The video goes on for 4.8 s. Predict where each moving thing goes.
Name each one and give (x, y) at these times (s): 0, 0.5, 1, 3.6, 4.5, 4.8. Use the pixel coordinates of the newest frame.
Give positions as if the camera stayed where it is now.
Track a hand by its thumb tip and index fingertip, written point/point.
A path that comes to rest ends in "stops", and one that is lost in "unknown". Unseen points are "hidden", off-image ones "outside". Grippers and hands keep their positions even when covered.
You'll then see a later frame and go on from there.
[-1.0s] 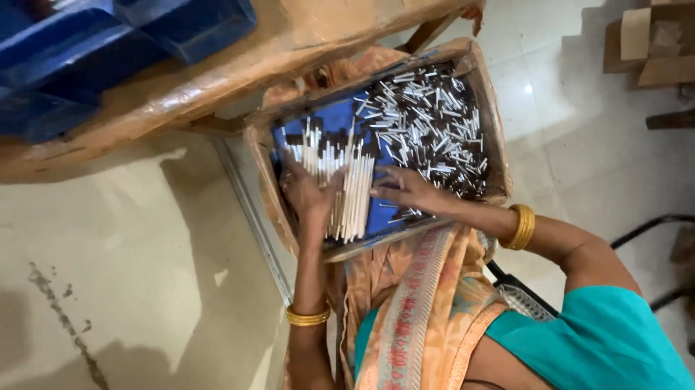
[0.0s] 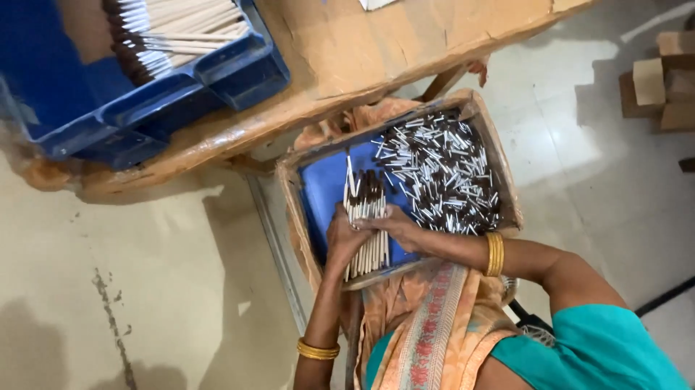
bundle of wooden paintbrushes with dark bristles: (366, 219) (354, 185) (349, 187) hidden hidden hidden
left hand: (374, 227)/(349, 205) (370, 201)/(334, 173) (366, 205)/(332, 177) (302, 210)/(272, 201) (303, 232)/(292, 211) (303, 240)/(288, 221)
right hand: (362, 224)/(360, 215) (355, 213)/(347, 175) (356, 217)/(345, 173) outside outside outside

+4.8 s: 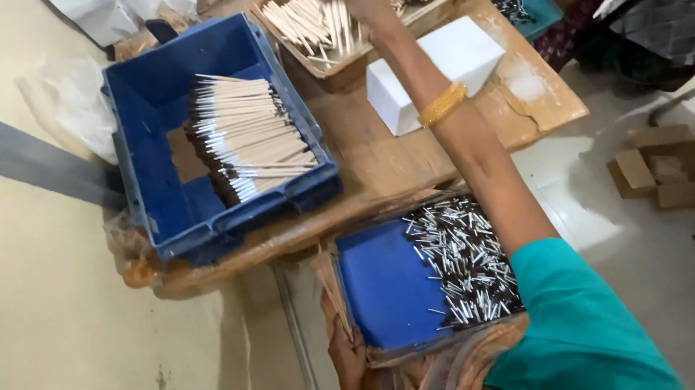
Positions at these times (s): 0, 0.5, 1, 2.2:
bundle of bare wooden brush handles: (342, 24) (370, 121) (406, 292) (412, 300)
left hand: (353, 332)/(337, 313) (357, 335)/(350, 323) (417, 300)/(404, 272) (427, 301)/(421, 285)
right hand: (328, 1)/(327, 7) (357, 152)/(356, 130) (414, 314)/(397, 305) (425, 289)/(425, 286)

